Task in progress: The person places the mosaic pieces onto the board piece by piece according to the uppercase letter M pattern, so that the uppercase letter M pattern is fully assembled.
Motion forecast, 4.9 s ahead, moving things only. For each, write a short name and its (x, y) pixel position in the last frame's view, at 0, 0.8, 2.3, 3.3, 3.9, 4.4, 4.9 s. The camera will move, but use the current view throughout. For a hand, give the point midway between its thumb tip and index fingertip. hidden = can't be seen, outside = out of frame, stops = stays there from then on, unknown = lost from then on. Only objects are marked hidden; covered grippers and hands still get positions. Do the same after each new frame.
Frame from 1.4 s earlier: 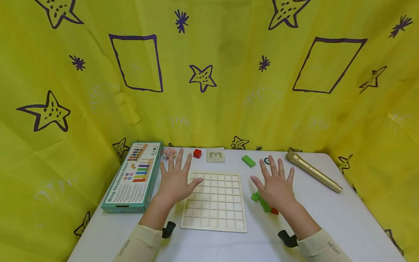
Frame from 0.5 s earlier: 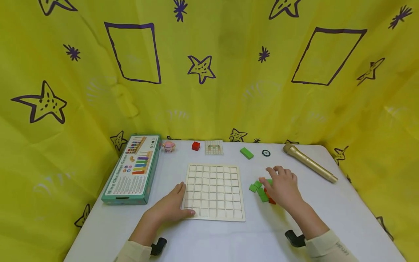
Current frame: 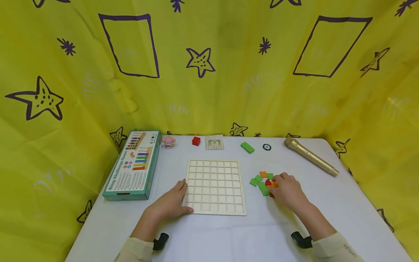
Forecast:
red quarter-circle mosaic piece: (272, 195) (274, 194) (249, 168) (220, 163) (208, 169) (201, 174) (199, 177)
right hand: (274, 186) (277, 196) (252, 169) (224, 163) (212, 167) (205, 172) (203, 175)

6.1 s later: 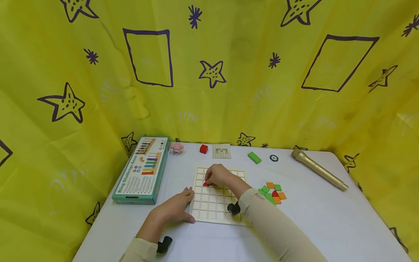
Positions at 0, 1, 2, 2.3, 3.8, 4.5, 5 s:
green square mosaic piece: (278, 187) (278, 187) (278, 187) (278, 187) (278, 187) (279, 188) (278, 178)
right hand: (209, 184) (221, 177) (255, 175) (264, 178) (281, 188) (282, 188) (281, 178)

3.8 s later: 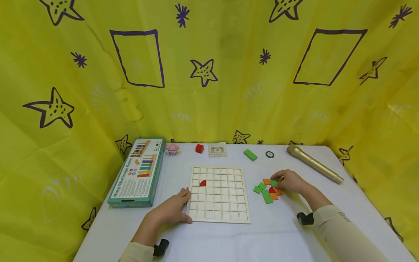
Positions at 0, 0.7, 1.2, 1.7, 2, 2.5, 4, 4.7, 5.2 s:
green square mosaic piece: (274, 183) (275, 184) (273, 175) (265, 168) (259, 165) (247, 163) (219, 172) (211, 181) (209, 183)
right hand: (277, 184) (278, 184) (277, 174) (269, 168) (263, 164) (251, 162) (222, 172) (215, 179) (213, 182)

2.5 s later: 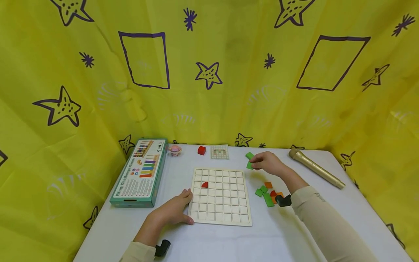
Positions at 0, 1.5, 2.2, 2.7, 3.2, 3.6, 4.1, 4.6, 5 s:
green square mosaic piece: (249, 165) (221, 174) (213, 182) stops
right hand: (253, 164) (225, 174) (217, 180) (215, 184) (215, 184) (215, 184) (218, 182) (229, 180) (239, 181)

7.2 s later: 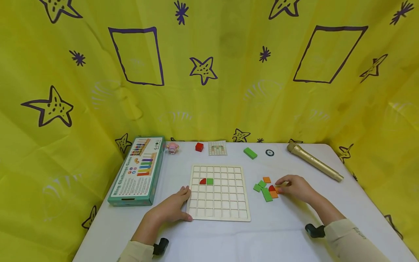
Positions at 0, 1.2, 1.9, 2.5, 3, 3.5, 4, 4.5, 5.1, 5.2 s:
orange square mosaic piece: (278, 190) (280, 190) (280, 190) (278, 182) (271, 176) (263, 172) (252, 167) (244, 167) (234, 171) (232, 170)
right hand: (280, 189) (283, 192) (284, 191) (280, 182) (274, 176) (266, 172) (256, 167) (248, 166) (238, 169) (237, 170)

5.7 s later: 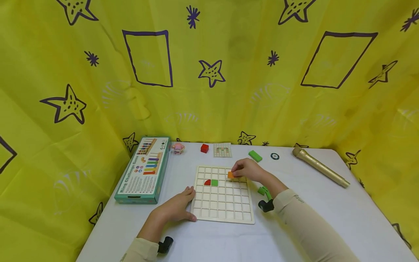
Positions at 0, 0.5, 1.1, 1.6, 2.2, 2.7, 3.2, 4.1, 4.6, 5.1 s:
orange square mosaic piece: (231, 175) (225, 178) (222, 182) stops
right hand: (236, 174) (229, 177) (226, 181) (225, 183) (225, 184) (225, 184) (225, 183) (241, 177) (253, 177) (262, 180)

